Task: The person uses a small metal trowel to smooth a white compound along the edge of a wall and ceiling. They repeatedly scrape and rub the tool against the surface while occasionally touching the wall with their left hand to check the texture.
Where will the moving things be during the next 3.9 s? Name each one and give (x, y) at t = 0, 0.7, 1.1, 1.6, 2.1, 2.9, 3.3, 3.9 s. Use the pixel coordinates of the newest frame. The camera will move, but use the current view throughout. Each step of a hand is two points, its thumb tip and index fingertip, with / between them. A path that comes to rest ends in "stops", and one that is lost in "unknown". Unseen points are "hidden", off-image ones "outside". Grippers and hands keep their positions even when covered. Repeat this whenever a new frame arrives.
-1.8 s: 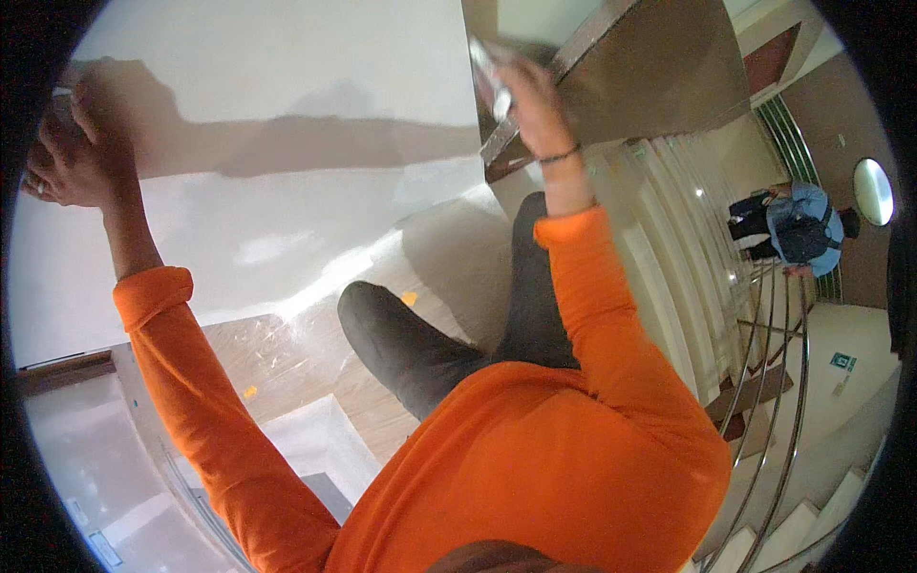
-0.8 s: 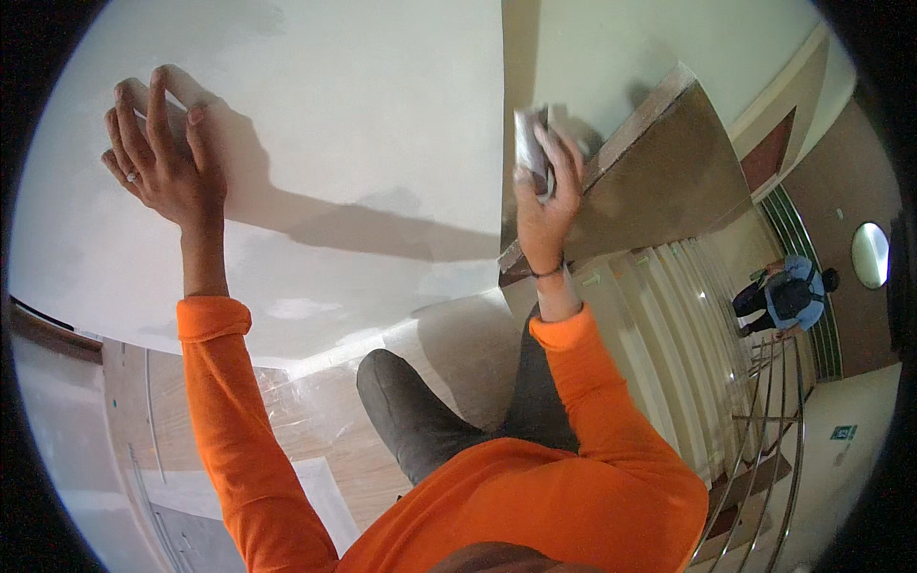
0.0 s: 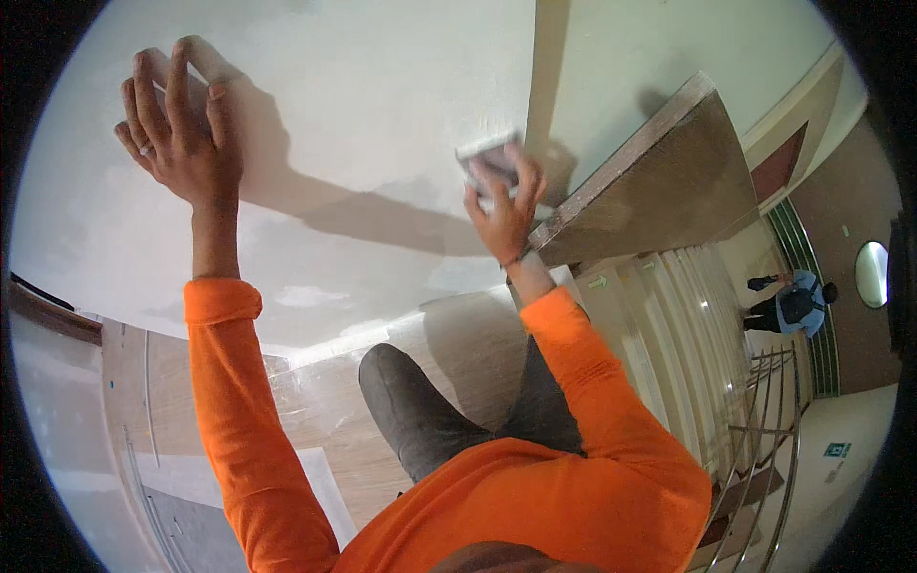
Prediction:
small gray sanding block (smoothing tool): (490, 163) (503, 219) (536, 180) (536, 195) (535, 204) (541, 173) (517, 42) (491, 184)
left hand: (223, 77)/(191, 45) (226, 73)/(195, 45) (224, 72)/(195, 43) (224, 67)/(187, 44) (213, 70)/(184, 50) (224, 70)/(194, 42) (226, 74)/(196, 40) (267, 121)/(221, 86)
right hand: (472, 189)/(474, 162) (493, 234)/(503, 211) (543, 184)/(535, 162) (547, 184)/(533, 175) (542, 196)/(531, 185) (532, 188)/(546, 157) (484, 68)/(511, 29) (486, 212)/(478, 191)

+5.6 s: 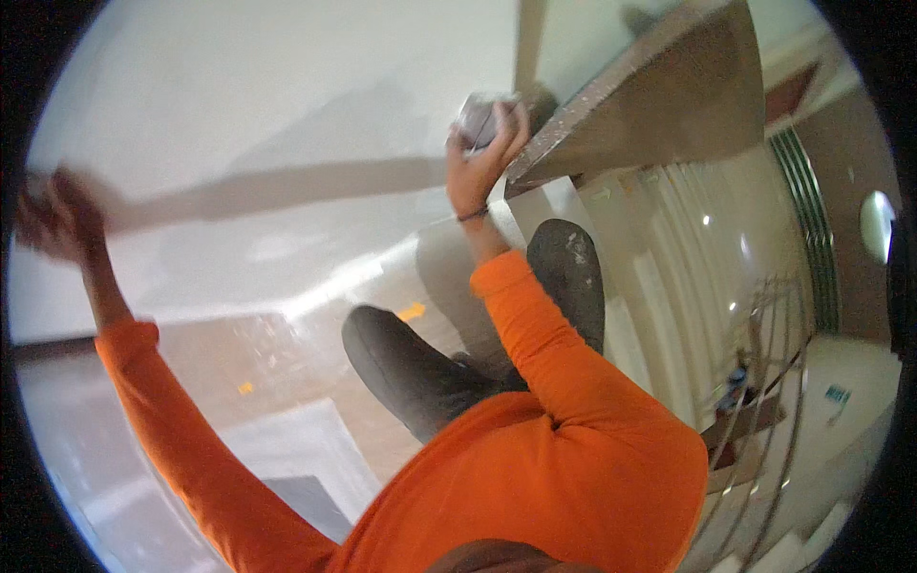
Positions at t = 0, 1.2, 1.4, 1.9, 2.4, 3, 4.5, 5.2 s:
small gray sanding block (smoothing tool): (487, 120) (478, 199) (484, 197) (477, 194) (478, 194) (463, 253) (468, 209) (481, 182)
right hand: (461, 131)/(508, 106) (473, 193)/(495, 194) (488, 192)/(502, 193) (482, 189)/(497, 192) (481, 188)/(490, 190) (460, 246)/(479, 241) (474, 205)/(485, 209) (461, 192)/(497, 177)

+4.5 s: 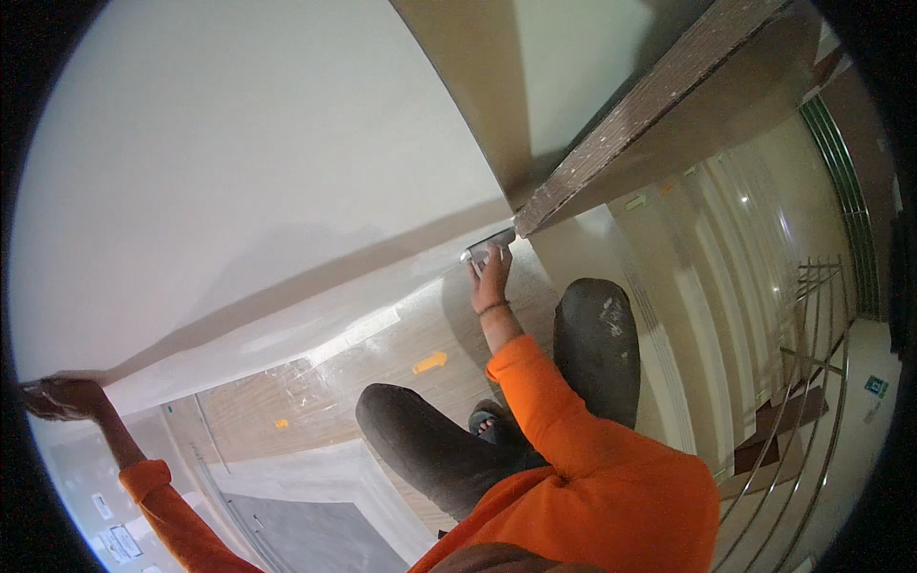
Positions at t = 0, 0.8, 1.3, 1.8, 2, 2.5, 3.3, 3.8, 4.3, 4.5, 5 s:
small gray sanding block (smoothing tool): (489, 246) (496, 227) (495, 228) (492, 242) (492, 239) (490, 226) (499, 231) (501, 219) (501, 224) (488, 233) (464, 273)
right hand: (494, 244)/(508, 243) (473, 240)/(514, 219) (471, 242)/(513, 219) (470, 256)/(502, 235) (467, 254)/(505, 231) (468, 244)/(505, 220) (477, 247)/(514, 223) (471, 241)/(514, 217) (477, 239)/(520, 217) (467, 246)/(505, 225) (457, 276)/(483, 265)

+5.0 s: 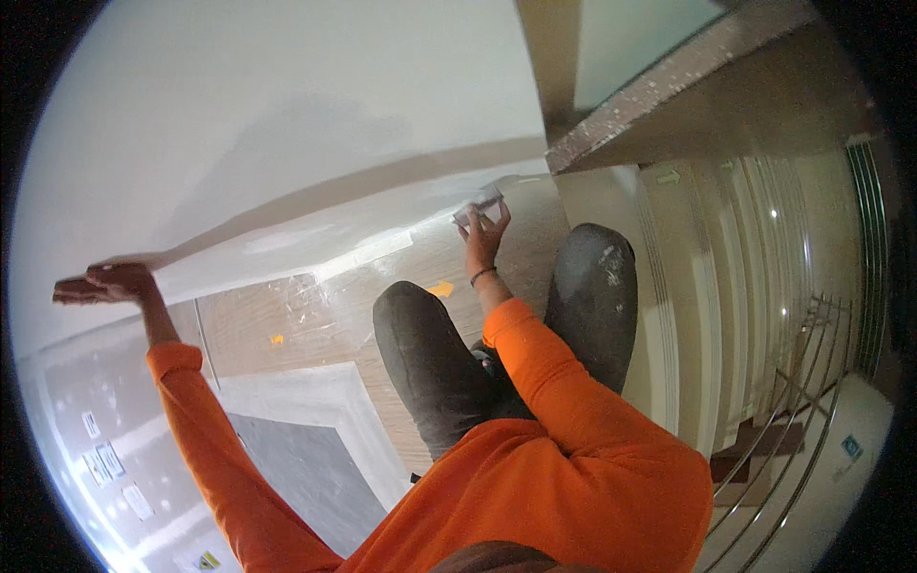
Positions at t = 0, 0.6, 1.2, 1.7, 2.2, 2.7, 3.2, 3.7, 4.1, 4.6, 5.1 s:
small gray sanding block (smoothing tool): (479, 206) (449, 235) (432, 257) (428, 235) (195, 188) (211, 254) (233, 294) (234, 313) (242, 315) hidden hidden
left hand: (90, 273)/(58, 282) (132, 270)/(94, 287) (247, 249)/(186, 260) (296, 246)/(247, 234) (311, 241)/(269, 224) (347, 245)/(343, 234) (319, 287)/(317, 273) (309, 282)/(284, 265) (314, 274)/(284, 258) stops
right hand: (471, 208)/(499, 202) (448, 231)/(464, 224) (429, 257)/(442, 246) (414, 244)/(447, 212) (220, 222)/(186, 169) (229, 266)/(191, 245) (248, 301)/(221, 286) (249, 322)/(221, 304) (258, 326)/(230, 304) unknown

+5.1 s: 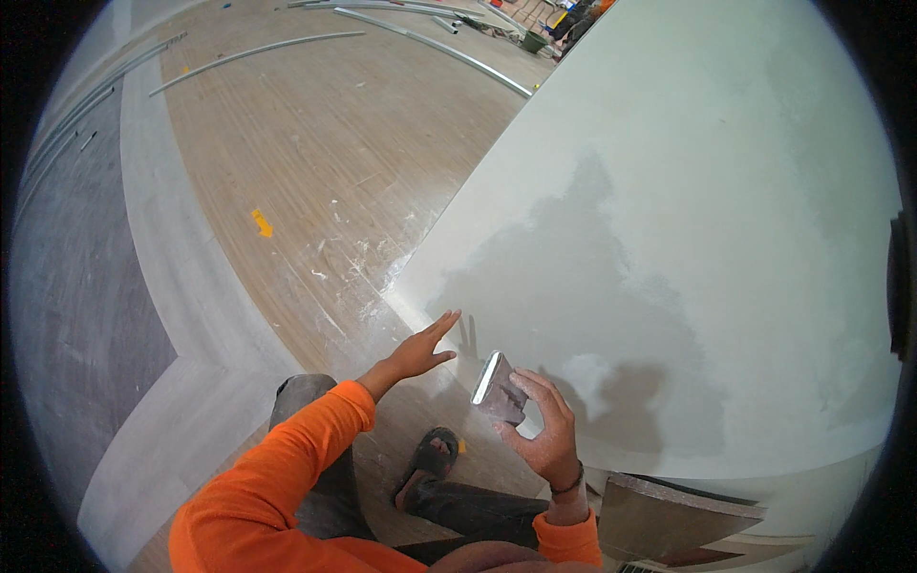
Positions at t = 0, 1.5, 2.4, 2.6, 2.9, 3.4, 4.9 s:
left hand: (454, 355)/(457, 310) (459, 341)/(455, 295) (466, 341)/(460, 293) (465, 340)/(459, 292) (461, 338)/(454, 290) (459, 338)/(452, 289) (455, 270)/(436, 232)

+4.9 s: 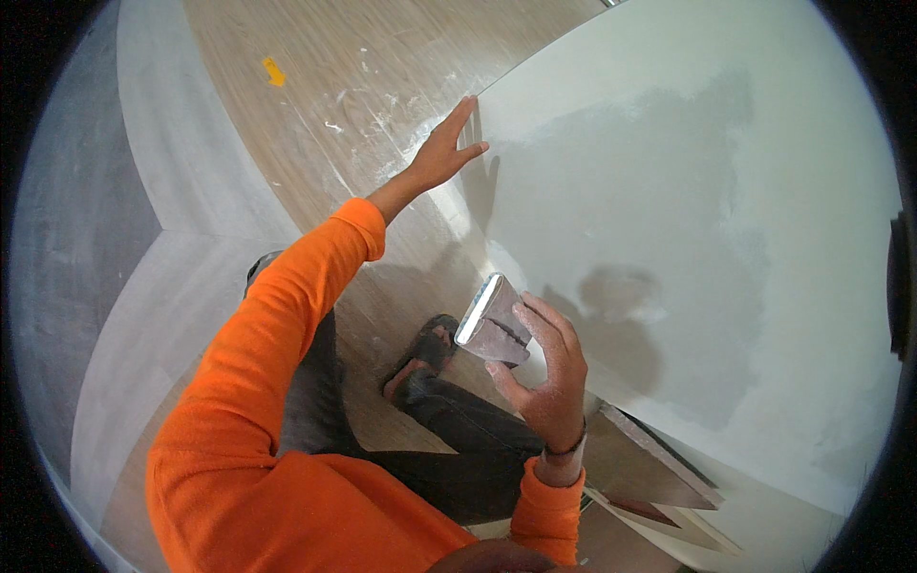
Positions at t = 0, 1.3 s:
small gray sanding block (smoothing tool): (494, 321) (520, 339)
left hand: (487, 146)/(473, 100) (554, 179)/(550, 114)
right hand: (495, 363)/(519, 308) (509, 377)/(548, 331)

